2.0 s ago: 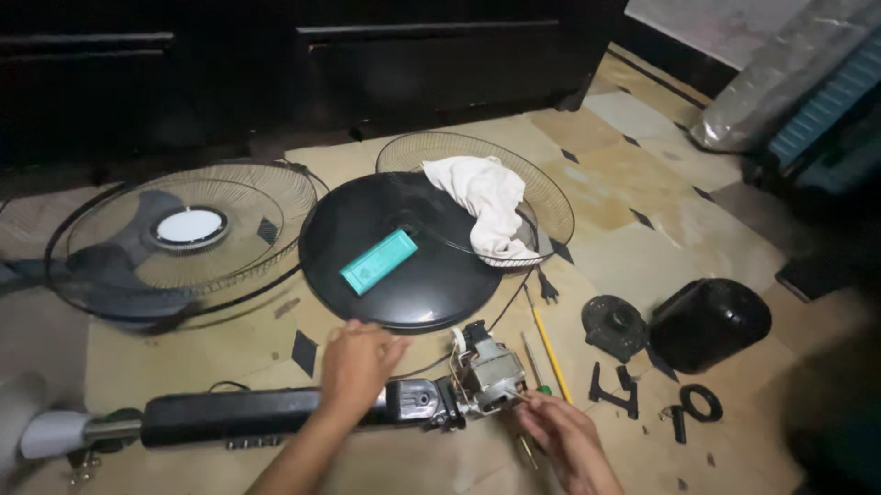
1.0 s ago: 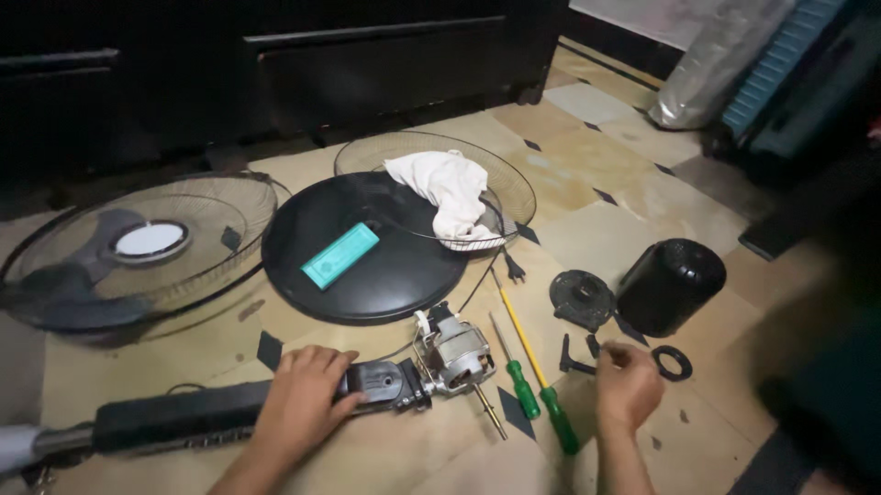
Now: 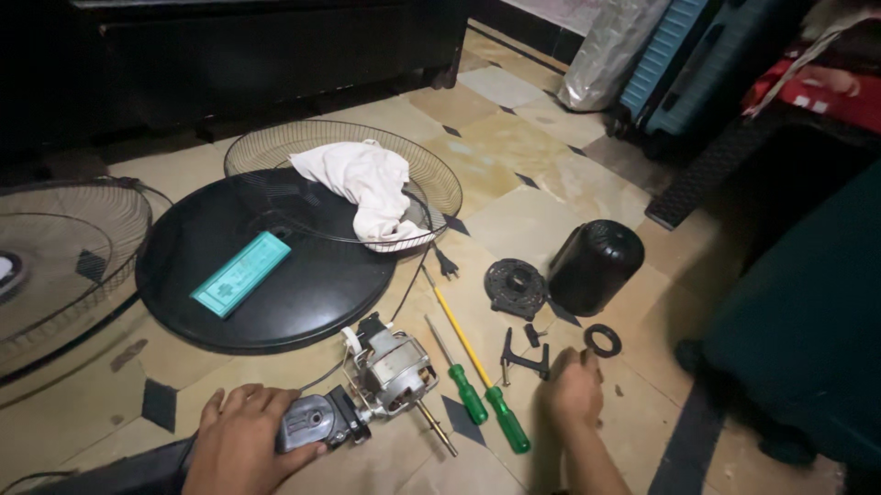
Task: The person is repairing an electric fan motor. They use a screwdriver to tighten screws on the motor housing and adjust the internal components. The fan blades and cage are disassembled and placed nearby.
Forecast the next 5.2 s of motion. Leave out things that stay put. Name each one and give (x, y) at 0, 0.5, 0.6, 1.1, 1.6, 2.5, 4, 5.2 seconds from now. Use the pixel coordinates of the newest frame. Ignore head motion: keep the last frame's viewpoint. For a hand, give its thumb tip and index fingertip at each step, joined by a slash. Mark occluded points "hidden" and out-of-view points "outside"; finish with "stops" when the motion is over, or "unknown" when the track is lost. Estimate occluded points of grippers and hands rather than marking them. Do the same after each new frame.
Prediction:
black fan stand column: (158, 474) (159, 475) (160, 474) (181, 460) (299, 430) (303, 429) (111, 493) outside
metal fan motor: (392, 368) (392, 368) (392, 368) (392, 368) (392, 368) (392, 368) (384, 373) (408, 381)
small metal fastener: hidden hidden hidden hidden (640, 357) (564, 318) hidden (550, 341)
left hand: (319, 454)/(297, 389) (319, 459)/(297, 395) (318, 457)/(298, 393) (320, 456)/(296, 392) (320, 446)/(291, 393) (304, 432)/(290, 395) (298, 471)/(282, 399) (289, 444)/(263, 396)
right hand: (559, 373)/(568, 344) (559, 387)/(554, 381) (560, 372)/(559, 371) (627, 335)/(627, 336) (679, 345)/(635, 339) (555, 334)/(558, 328) (389, 442)/(368, 352) (335, 455)/(340, 380)

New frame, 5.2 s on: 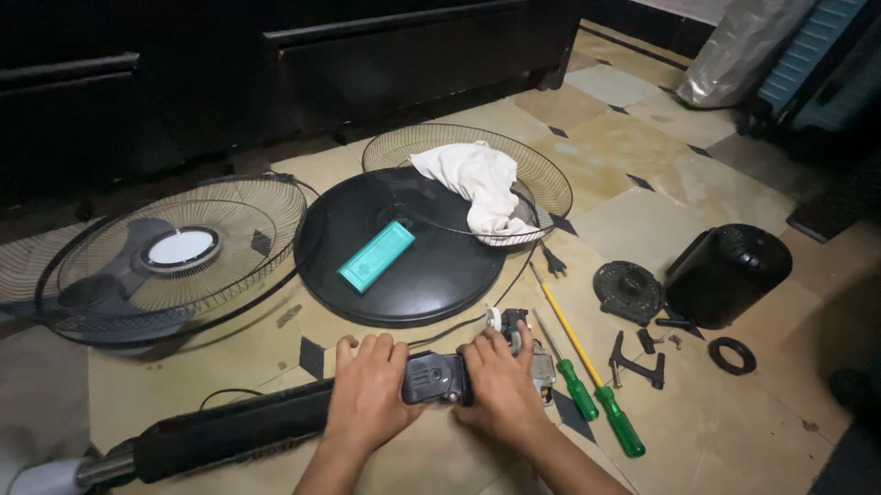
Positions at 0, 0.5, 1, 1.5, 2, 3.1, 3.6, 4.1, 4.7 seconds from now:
black fan stand column: (275, 421) (272, 423) (266, 415) (258, 411) (255, 410) (221, 410) (222, 415) (243, 397) (243, 397)
black power cord with plug: (434, 337) (434, 337) (434, 337) (434, 337) (434, 337) (434, 337) (434, 337) (282, 310) (250, 291)
left hand: (425, 397)/(407, 353) (413, 421)/(406, 368) (407, 421)/(405, 358) (400, 419)/(398, 356) (400, 416)/(392, 359) (365, 422)/(360, 361) (320, 371)/(330, 336) (245, 334)/(281, 289) (225, 300)/(224, 268)
right hand: (459, 415)/(466, 350) (469, 426)/(460, 357) (471, 425)/(461, 360) (471, 423)/(463, 361) (465, 423)/(457, 356) (480, 410)/(465, 345) (475, 421)/(460, 355) (477, 414)/(460, 352) (482, 412)/(461, 354)

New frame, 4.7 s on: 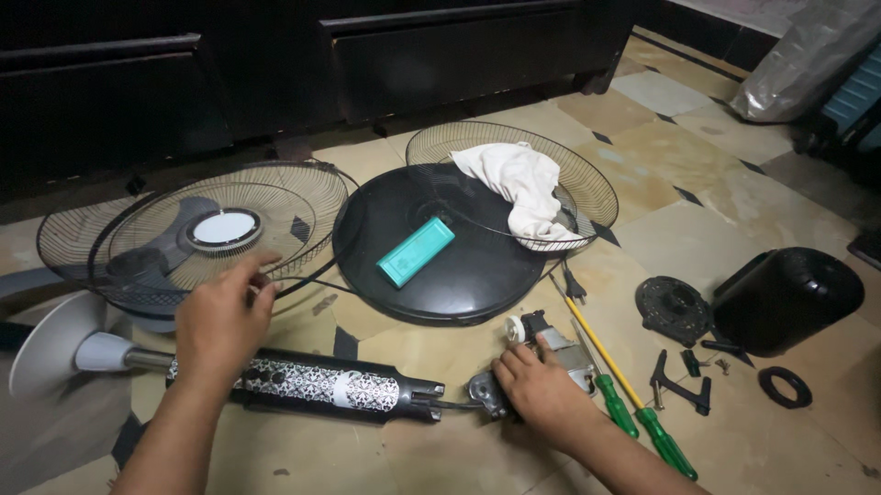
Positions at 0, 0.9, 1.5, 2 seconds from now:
black power cord with plug: (303, 279) (292, 314) (321, 328) (321, 328)
left hand: (276, 286)/(276, 254) (273, 292)/(257, 291) (414, 424)/(412, 375) (417, 406)/(411, 352)
right hand: (516, 421)/(498, 360) (507, 407)/(494, 364) (508, 394)/(496, 366) (522, 397)/(509, 366)

